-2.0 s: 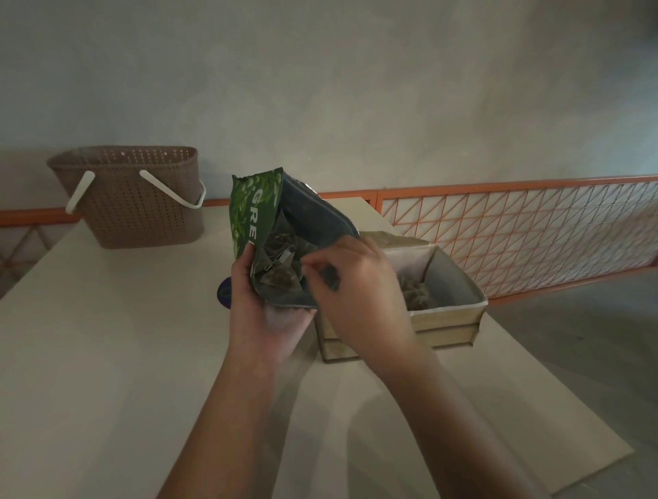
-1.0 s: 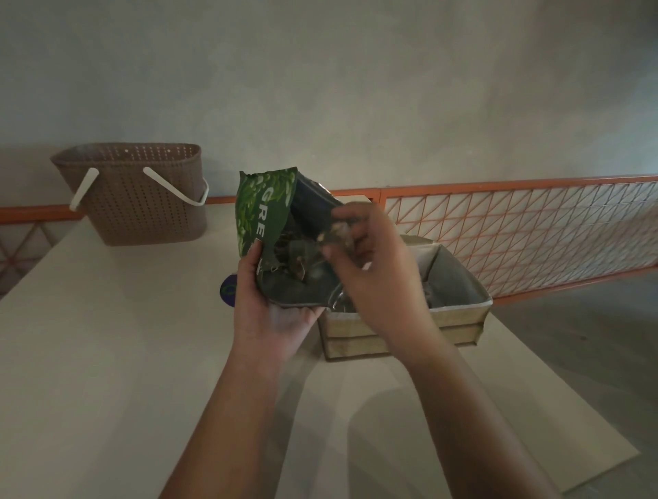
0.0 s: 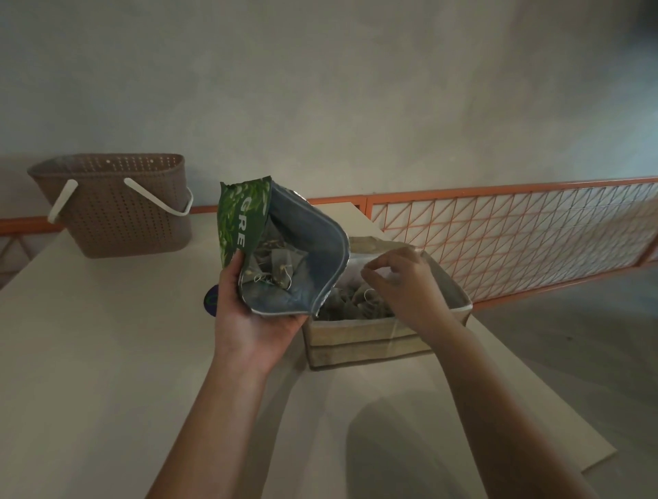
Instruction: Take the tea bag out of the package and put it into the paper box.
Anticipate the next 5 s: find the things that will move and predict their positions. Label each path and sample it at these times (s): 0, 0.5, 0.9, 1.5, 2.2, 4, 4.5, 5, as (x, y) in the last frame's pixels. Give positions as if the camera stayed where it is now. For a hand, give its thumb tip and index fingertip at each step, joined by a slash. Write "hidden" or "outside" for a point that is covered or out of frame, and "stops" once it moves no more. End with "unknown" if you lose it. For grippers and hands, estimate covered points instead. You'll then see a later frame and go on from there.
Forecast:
green tea pouch: (280, 245) (278, 245) (276, 239) (279, 240) (276, 243) (261, 238) (262, 248) (263, 256)
right hand: (365, 272)/(366, 266) (354, 244)/(350, 238) (274, 271)/(274, 262) (278, 288)/(277, 287) (386, 215)/(379, 197) (297, 221)/(287, 204) (266, 309)/(281, 285) (289, 280)/(300, 283)

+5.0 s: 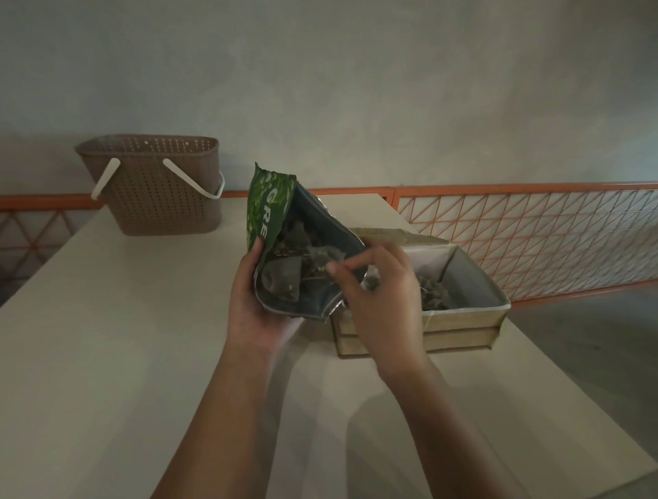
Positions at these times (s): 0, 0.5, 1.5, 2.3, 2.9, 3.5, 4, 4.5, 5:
green tea pouch: (298, 242) (301, 242) (304, 236) (304, 239) (310, 240) stops
pyramid tea bag: (325, 261) (437, 212) hidden hidden hidden hidden hidden hidden hidden
pyramid tea bag: hidden hidden hidden (348, 273) (459, 204) hidden hidden hidden hidden
pyramid tea bag: hidden hidden hidden hidden (325, 286) (327, 290) (344, 280) (437, 254) hidden
left hand: (272, 238)/(300, 234) (279, 242)/(302, 233) (278, 245)/(310, 237) (290, 240)/(306, 234) (284, 245)/(310, 233) (284, 243)/(313, 234) (285, 244)/(312, 236) (285, 245)/(310, 232) (287, 243)/(315, 232)
right hand: (328, 267)/(338, 271) (453, 218)/(456, 221) (303, 276)/(311, 270) (343, 279)/(337, 259) (476, 194)/(472, 183) (406, 260)/(404, 245) (377, 272)/(381, 283) (451, 206)/(430, 211) (393, 293)/(384, 286)

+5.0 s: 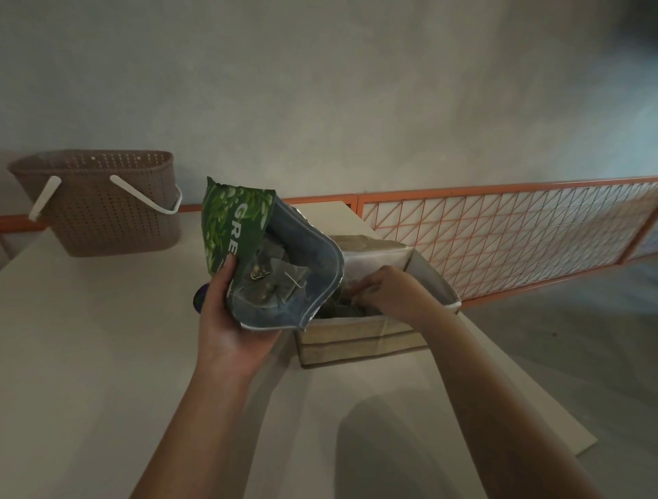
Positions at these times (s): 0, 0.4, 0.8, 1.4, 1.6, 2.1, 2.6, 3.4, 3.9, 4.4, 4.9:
right hand: (353, 299)/(344, 293) (372, 301)/(364, 296) (366, 273)/(363, 267) (339, 265)/(333, 263) (357, 274)/(348, 265) (289, 287)/(315, 259) (288, 286)/(291, 280) (409, 254)/(402, 251) (377, 283)/(370, 282) (253, 284)/(259, 275) (245, 303)/(260, 299)

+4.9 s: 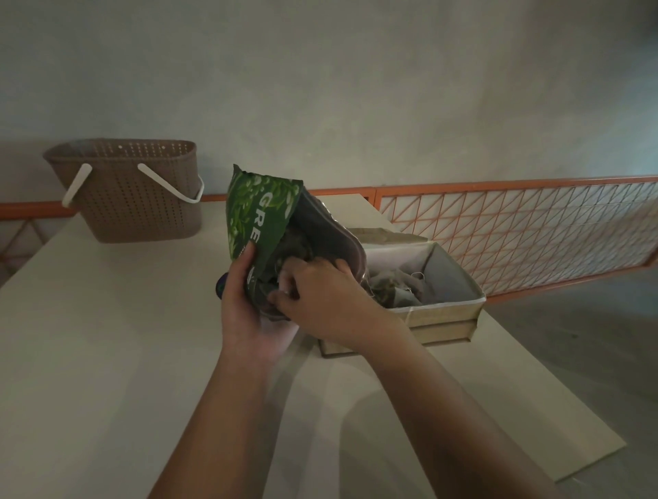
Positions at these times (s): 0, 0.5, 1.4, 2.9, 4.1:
right hand: (271, 291)/(286, 288) (361, 227)/(366, 202) (277, 259)/(278, 240) (264, 245)/(265, 245) (316, 261)/(305, 243)

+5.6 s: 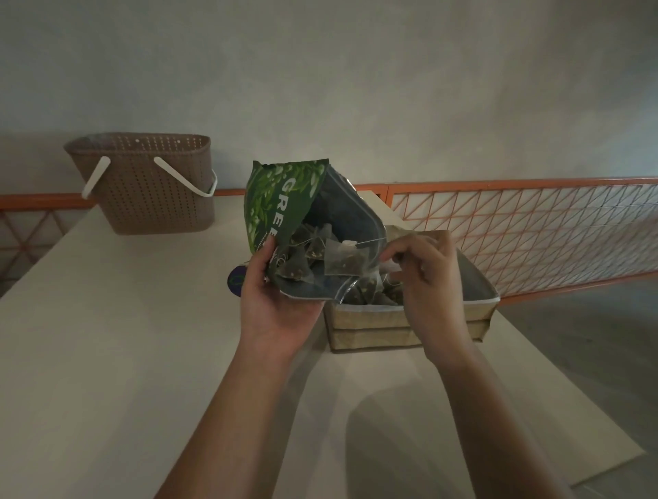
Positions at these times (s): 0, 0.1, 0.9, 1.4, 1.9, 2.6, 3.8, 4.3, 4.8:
pyramid tea bag: (347, 258) (351, 266) (358, 264) (375, 276) (353, 303) (356, 305) (356, 307) (356, 310) (356, 300)
right hand: (404, 256)/(381, 252) (401, 261)/(379, 264) (351, 260)/(355, 253) (391, 260)/(375, 269) (338, 303)/(364, 292) (394, 271)/(383, 264) (340, 301)/(339, 306) (343, 315)/(339, 288) (358, 274)/(362, 303)

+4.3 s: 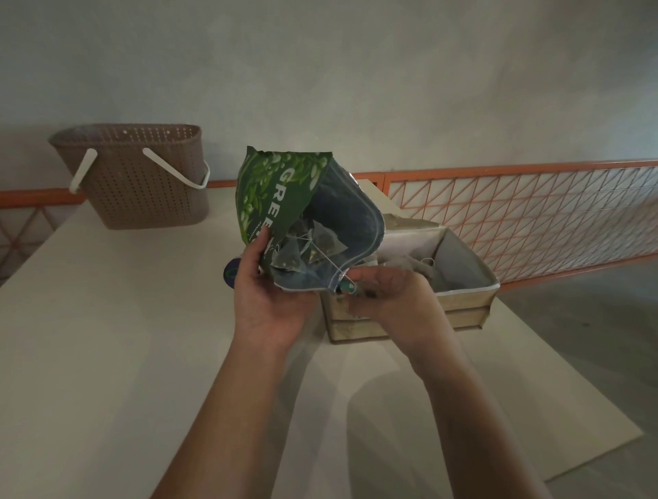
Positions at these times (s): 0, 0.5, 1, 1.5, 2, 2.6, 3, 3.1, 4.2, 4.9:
pyramid tea bag: (355, 299) (355, 289) (349, 295) (339, 296) (350, 293) (349, 295) (341, 299) (344, 289) (373, 285) (368, 282)
right hand: (342, 305)/(337, 278) (356, 262)/(361, 292) (414, 234)/(400, 221) (331, 247)/(343, 232) (371, 220)/(366, 220) (356, 212)/(348, 199) (341, 254)/(339, 257) (338, 241)/(333, 242) (394, 231)/(391, 246) (391, 277)/(382, 261)

